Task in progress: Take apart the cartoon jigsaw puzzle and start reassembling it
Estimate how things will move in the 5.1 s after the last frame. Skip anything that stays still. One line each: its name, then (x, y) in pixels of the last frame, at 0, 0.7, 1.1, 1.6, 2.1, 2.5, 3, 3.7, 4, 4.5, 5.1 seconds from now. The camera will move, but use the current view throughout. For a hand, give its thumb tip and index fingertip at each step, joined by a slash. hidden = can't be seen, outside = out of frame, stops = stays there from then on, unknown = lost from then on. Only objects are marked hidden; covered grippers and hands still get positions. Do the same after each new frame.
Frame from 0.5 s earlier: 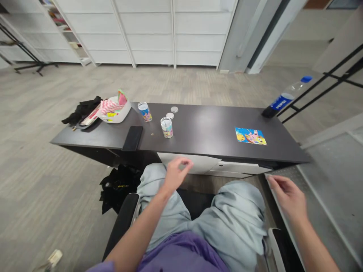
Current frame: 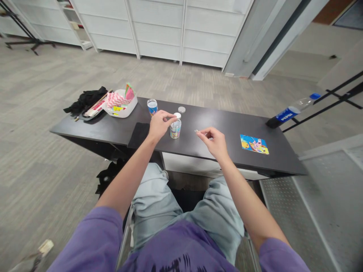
cartoon jigsaw puzzle: (254, 144) (254, 144) (254, 144) (252, 143) (231, 139) (204, 133) (204, 134) (202, 137) (202, 137) (207, 132) (206, 133)
teal and pink cartoon puzzle tube: (175, 128) (175, 132) (164, 119) (160, 116) stops
left hand: (175, 119)/(174, 117) (177, 136)/(175, 124) (168, 125)/(162, 118) (164, 122)/(155, 115) (182, 143)/(173, 131) (190, 136)/(183, 127) (202, 137)/(194, 127) (200, 145)/(193, 131) (198, 142)/(192, 137) (205, 136)/(202, 127) (203, 144)/(199, 128)
right hand: (195, 132)/(199, 137) (206, 133)/(208, 139) (211, 138)/(212, 143) (249, 151)/(250, 147) (229, 147)/(232, 141) (213, 139)/(218, 133) (214, 138)/(218, 134) (214, 137)/(218, 134) (214, 136)/(218, 134) (209, 140)/(215, 135) (211, 142)/(215, 135)

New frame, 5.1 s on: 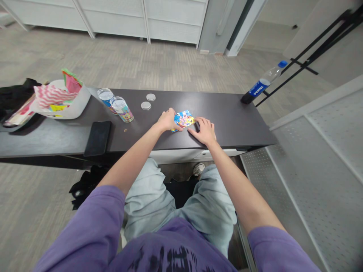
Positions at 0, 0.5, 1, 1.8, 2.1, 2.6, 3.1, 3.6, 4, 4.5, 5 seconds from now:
cartoon jigsaw puzzle: (183, 120) (183, 113) (182, 108) (183, 107) (182, 106) (181, 108) (181, 108) (179, 108) (179, 109) (177, 108) (176, 108)
left hand: (181, 132)/(175, 115) (179, 123)/(181, 110) (177, 115)/(182, 109) (179, 117)/(178, 110) (178, 115)/(179, 107) (180, 117)/(181, 106) (176, 114)/(181, 107) (177, 118)/(175, 111) (175, 111)/(176, 107) (175, 119)/(171, 113) (172, 122)/(172, 112)
right hand: (189, 129)/(192, 121) (188, 125)/(191, 115) (182, 119)/(184, 103) (183, 119)/(186, 105) (181, 118)/(181, 104) (182, 108)/(182, 99) (183, 119)/(184, 110) (181, 118)/(181, 105) (182, 120)/(183, 107) (180, 115)/(178, 104) (179, 110)/(177, 101)

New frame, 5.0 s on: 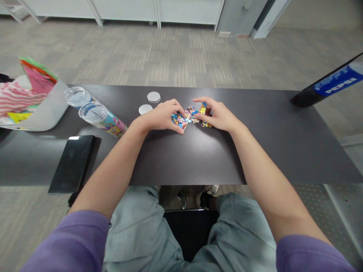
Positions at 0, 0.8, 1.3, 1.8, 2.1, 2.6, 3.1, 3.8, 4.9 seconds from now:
left hand: (182, 133)/(183, 118) (185, 133)/(183, 122) (185, 121)/(184, 118) (184, 128)/(181, 119) (184, 126)/(181, 118) (184, 126)/(180, 117) (187, 113)/(184, 111) (190, 99)/(194, 97) (188, 117)/(187, 114)
right hand: (193, 117)/(190, 102) (192, 117)/(191, 103) (191, 120)/(189, 111) (188, 123)/(188, 105) (189, 123)/(188, 114) (187, 130)/(188, 113) (190, 124)/(189, 110) (198, 134)/(196, 106) (189, 127)/(190, 113)

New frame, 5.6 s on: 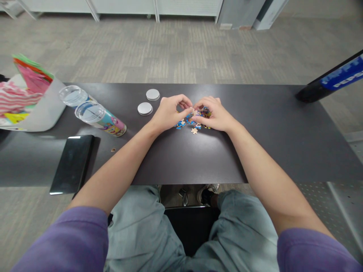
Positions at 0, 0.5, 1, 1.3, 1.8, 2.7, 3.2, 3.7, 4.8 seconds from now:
cartoon jigsaw puzzle: (194, 119) (195, 120) (195, 119) (200, 116) (196, 115) (191, 113) (193, 113) (195, 112) (190, 107)
left hand: (191, 110)/(190, 109) (189, 110)/(190, 109) (193, 138)/(186, 103) (195, 123)/(197, 109) (184, 127)/(178, 110) (181, 120)/(182, 107) (187, 121)/(191, 107) (199, 128)/(187, 98) (173, 87)/(175, 92)
right hand: (189, 118)/(193, 112) (192, 109)/(199, 111) (197, 132)/(195, 107) (195, 125)/(194, 110) (205, 129)/(204, 107) (198, 117)/(199, 110) (199, 108)/(201, 101) (207, 124)/(209, 110) (191, 123)/(194, 100)

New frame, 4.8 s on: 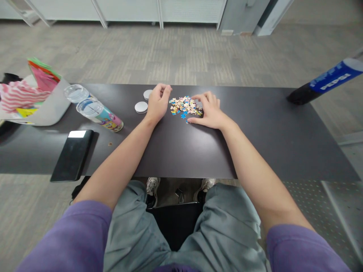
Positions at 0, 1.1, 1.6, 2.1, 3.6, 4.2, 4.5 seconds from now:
left hand: (168, 87)/(171, 92) (175, 115)/(169, 112) (175, 119)/(171, 115) (177, 120)/(173, 114) (176, 109)/(170, 107) (177, 109)/(172, 108) (176, 114)/(174, 111)
right hand: (186, 122)/(189, 101) (183, 113)/(188, 98) (188, 108)/(190, 103) (193, 108)/(191, 103) (185, 116)/(185, 103) (184, 118)/(183, 104) (179, 126)/(179, 111)

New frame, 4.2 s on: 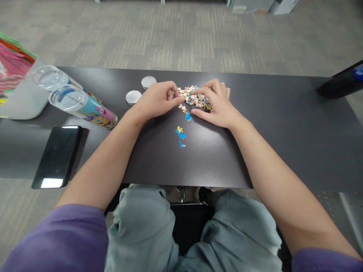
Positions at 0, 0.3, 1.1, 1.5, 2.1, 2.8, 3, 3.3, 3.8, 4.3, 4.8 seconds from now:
left hand: (183, 101)/(176, 100) (181, 107)/(179, 104) (175, 110)/(176, 106) (180, 100)/(179, 93) (187, 119)/(185, 99) (186, 118)/(180, 108) (186, 111)/(179, 108) (186, 106)/(179, 106) (189, 128)/(181, 116) (191, 116)/(184, 112) (201, 124)/(206, 110)
right hand: (190, 112)/(189, 95) (183, 122)/(184, 103) (188, 115)/(185, 114) (188, 115)/(184, 93) (198, 95)/(201, 80) (192, 110)/(201, 104) (194, 113)/(199, 107) (190, 122)/(195, 115) (205, 103)/(213, 102) (203, 109)/(217, 102) (215, 88)/(223, 91)

